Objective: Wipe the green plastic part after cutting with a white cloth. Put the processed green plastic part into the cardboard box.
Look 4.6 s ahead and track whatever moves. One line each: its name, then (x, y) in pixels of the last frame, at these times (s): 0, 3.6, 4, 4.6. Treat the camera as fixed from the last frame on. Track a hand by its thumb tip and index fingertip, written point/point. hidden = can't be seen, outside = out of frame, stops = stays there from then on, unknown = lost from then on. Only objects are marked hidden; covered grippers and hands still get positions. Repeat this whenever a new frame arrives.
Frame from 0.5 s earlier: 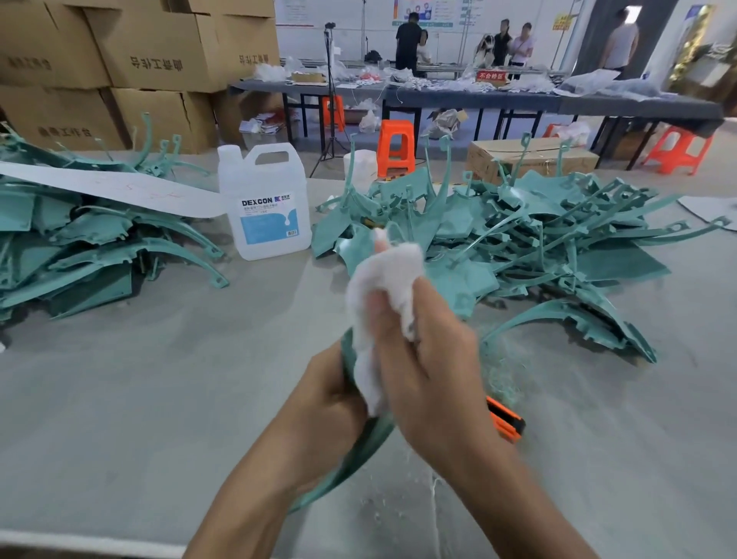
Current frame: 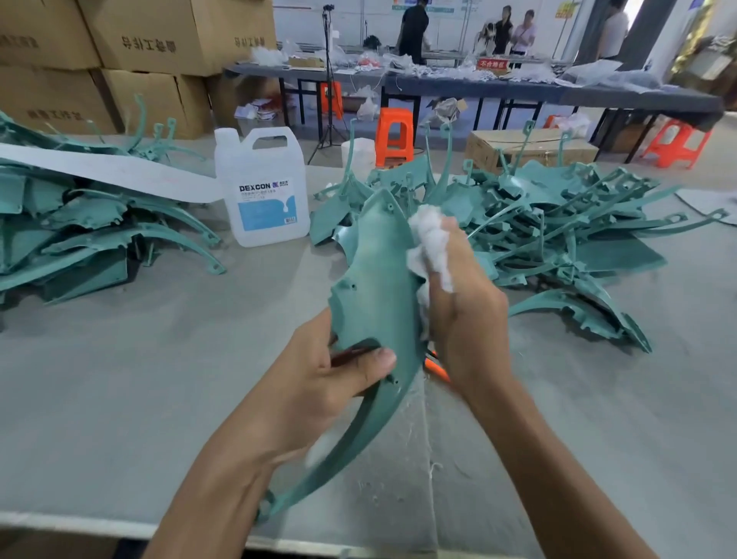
white cloth: (430, 251) hidden (616, 381) (616, 381)
green plastic part: (347, 240) (347, 240) (347, 240) (327, 346)
orange utility knife: (435, 367) (435, 367) (451, 344) (467, 349)

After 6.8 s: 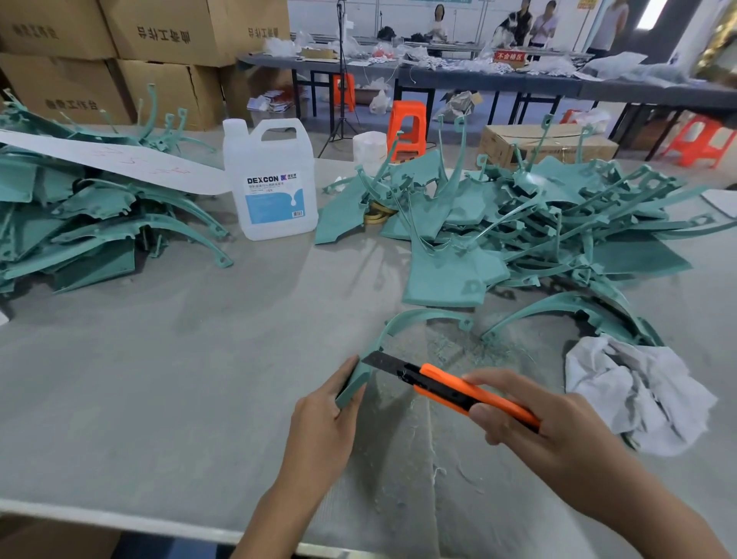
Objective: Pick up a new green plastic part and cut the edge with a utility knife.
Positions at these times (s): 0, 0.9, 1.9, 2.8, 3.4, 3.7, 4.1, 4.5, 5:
green plastic part: (363, 369) (351, 383) (345, 365) (346, 365) (314, 398) (319, 413) (363, 419) stops
orange utility knife: (455, 390) (502, 355) (492, 349) (494, 341) (538, 393) (597, 377) (446, 406) (424, 411) (430, 397)
left hand: (359, 378)/(356, 353) (342, 408)/(334, 369) (333, 400)/(337, 373) (334, 393)/(345, 387) (301, 420)/(253, 389) (328, 423)/(297, 354) (399, 441)/(363, 375) stops
right hand: (478, 415)/(460, 385) (512, 362)/(512, 360) (497, 357)/(498, 358) (502, 349)/(502, 360) (545, 412)/(539, 406) (602, 398)/(595, 393) (454, 431)/(453, 410) (433, 431)/(426, 392) (439, 420)/(430, 376)

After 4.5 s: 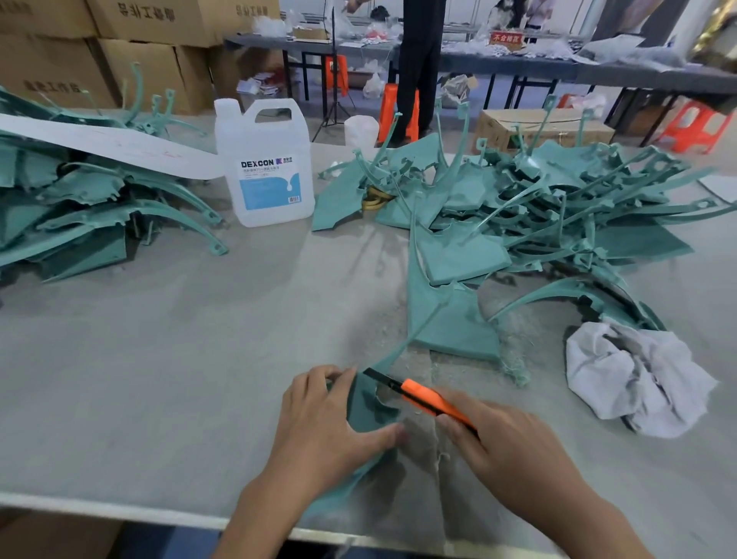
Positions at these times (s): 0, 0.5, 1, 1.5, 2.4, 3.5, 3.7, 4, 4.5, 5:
green plastic part: (365, 409) (367, 408) (369, 409) (357, 437) (340, 418) stops
orange utility knife: (426, 398) (432, 384) (455, 352) (505, 351) (496, 341) (485, 351) (490, 349) (481, 352) (476, 353) (498, 350)
left hand: (401, 424)/(361, 361) (405, 423)/(363, 366) (404, 424)/(360, 366) (437, 312)/(429, 295) (445, 299)/(435, 328) (437, 306)/(438, 334) stops
right hand: (437, 418)/(430, 379) (445, 407)/(435, 363) (466, 374)/(453, 335) (510, 387)/(500, 379) (496, 369)/(486, 371) (483, 375)/(492, 350) (486, 375)/(492, 348) (478, 376)/(485, 348) (473, 376)/(481, 351) (496, 371)/(498, 350)

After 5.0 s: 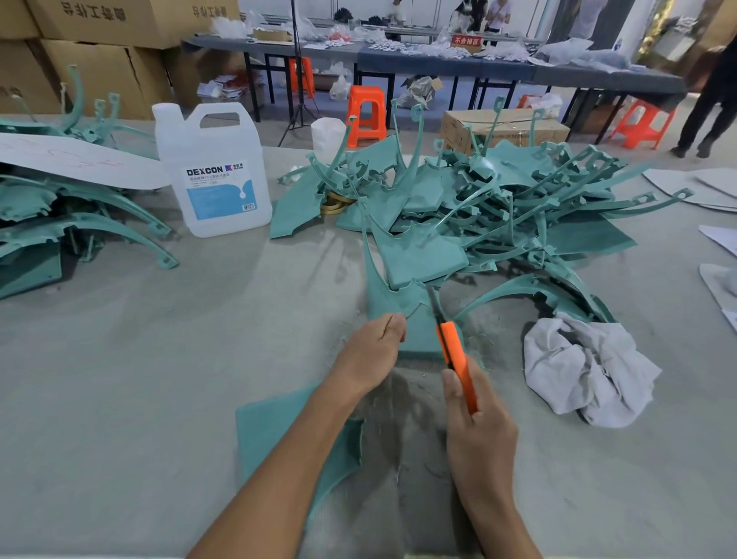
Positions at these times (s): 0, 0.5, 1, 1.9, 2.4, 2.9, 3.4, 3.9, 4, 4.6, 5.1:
green plastic part: (295, 438) (325, 449) (326, 389) (327, 385) (322, 380) (322, 380) (316, 386) (331, 367) (331, 367) (330, 368) (331, 385)
orange utility knife: (455, 354) (481, 349) (439, 382) (394, 389) (408, 387) (407, 393) (419, 387) (418, 409) (418, 407) (425, 397) (445, 385)
left hand: (399, 314)/(399, 342) (363, 345)/(334, 315) (350, 428)/(322, 358) (354, 420)/(321, 360) (348, 422)/(313, 360) (343, 423)/(311, 357) (339, 436)/(309, 358) (360, 403)/(317, 355) (358, 402)/(317, 354) (357, 403)/(317, 354) (339, 459)/(314, 359)
right hand: (453, 376)/(456, 353) (479, 372)/(477, 360) (438, 412)/(436, 397) (395, 410)/(409, 411) (417, 407)/(427, 408) (418, 406)/(422, 409) (428, 408)/(424, 398) (431, 424)/(431, 423) (430, 419)/(435, 427) (437, 408)/(443, 418) (453, 409)/(450, 407)

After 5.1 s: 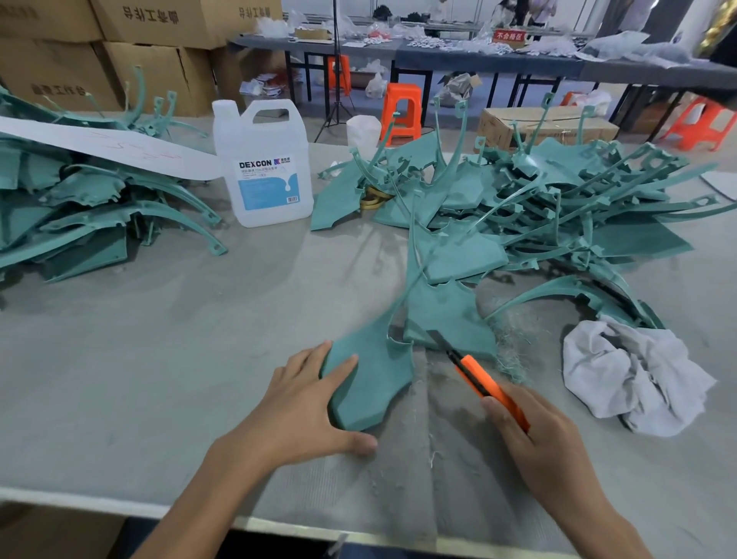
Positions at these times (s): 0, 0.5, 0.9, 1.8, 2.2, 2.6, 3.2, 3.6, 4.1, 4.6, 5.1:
green plastic part: (368, 371) (365, 340) (367, 340) (370, 344) (371, 347) (347, 319) (356, 330) (353, 330) (365, 321) (362, 292) (343, 302)
orange utility knife: (481, 379) (432, 393) (439, 358) (478, 343) (460, 348) (469, 360) (423, 366) (418, 358) (464, 330) (519, 333) (475, 376)
left hand: (376, 441)/(353, 346) (361, 368)/(348, 338) (361, 366)/(351, 341) (358, 372)/(351, 345) (361, 374)/(353, 349) (347, 336)/(349, 317) (363, 342)/(383, 335) (363, 339)/(363, 359) (372, 339)/(389, 342) (336, 326)/(338, 305) (337, 279)/(336, 257)
right hand: (489, 403)/(486, 401) (439, 424)/(432, 414) (450, 383)/(442, 385) (487, 364)/(477, 364) (474, 366)/(465, 366) (482, 397)/(467, 380) (433, 398)/(421, 391) (428, 387)/(416, 376) (468, 361)/(452, 352) (512, 357)/(490, 363) (460, 404)/(448, 401)

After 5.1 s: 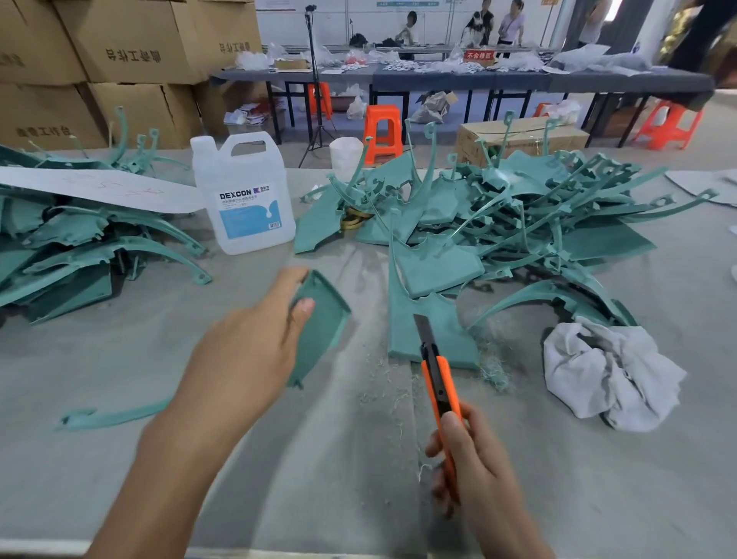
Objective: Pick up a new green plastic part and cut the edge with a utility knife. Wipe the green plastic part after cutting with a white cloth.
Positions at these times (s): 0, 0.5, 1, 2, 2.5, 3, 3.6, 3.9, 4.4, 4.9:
white cloth: (610, 373) (610, 373) (610, 373) (610, 373) (610, 373) (591, 366) (323, 367) (286, 369) (469, 265) (412, 391)
green plastic part: (318, 323) (323, 370) (320, 366) (321, 410) (327, 347) (296, 383) (297, 385) (339, 331) (311, 399) (354, 379)
orange utility knife: (439, 386) (359, 405) (355, 409) (344, 371) (458, 414) (460, 420) (460, 420) (460, 420) (460, 420) hidden
left hand: (310, 301)/(309, 280) (308, 336)/(308, 329) (312, 331)/(320, 311) (316, 365)/(315, 354) (289, 343)/(294, 333) (271, 375)/(298, 342) (290, 376)/(332, 358) (298, 365)/(350, 373) (306, 468)/(311, 384) (337, 442)/(318, 372)
right hand: (441, 414)/(429, 413) (355, 426)/(342, 421) (355, 422)/(344, 408) (343, 396)/(333, 360) (478, 415)/(486, 390) (596, 390)/(603, 369) (322, 384)/(336, 339) (313, 383)/(301, 349) (488, 258)/(486, 248) (397, 330)/(401, 368)

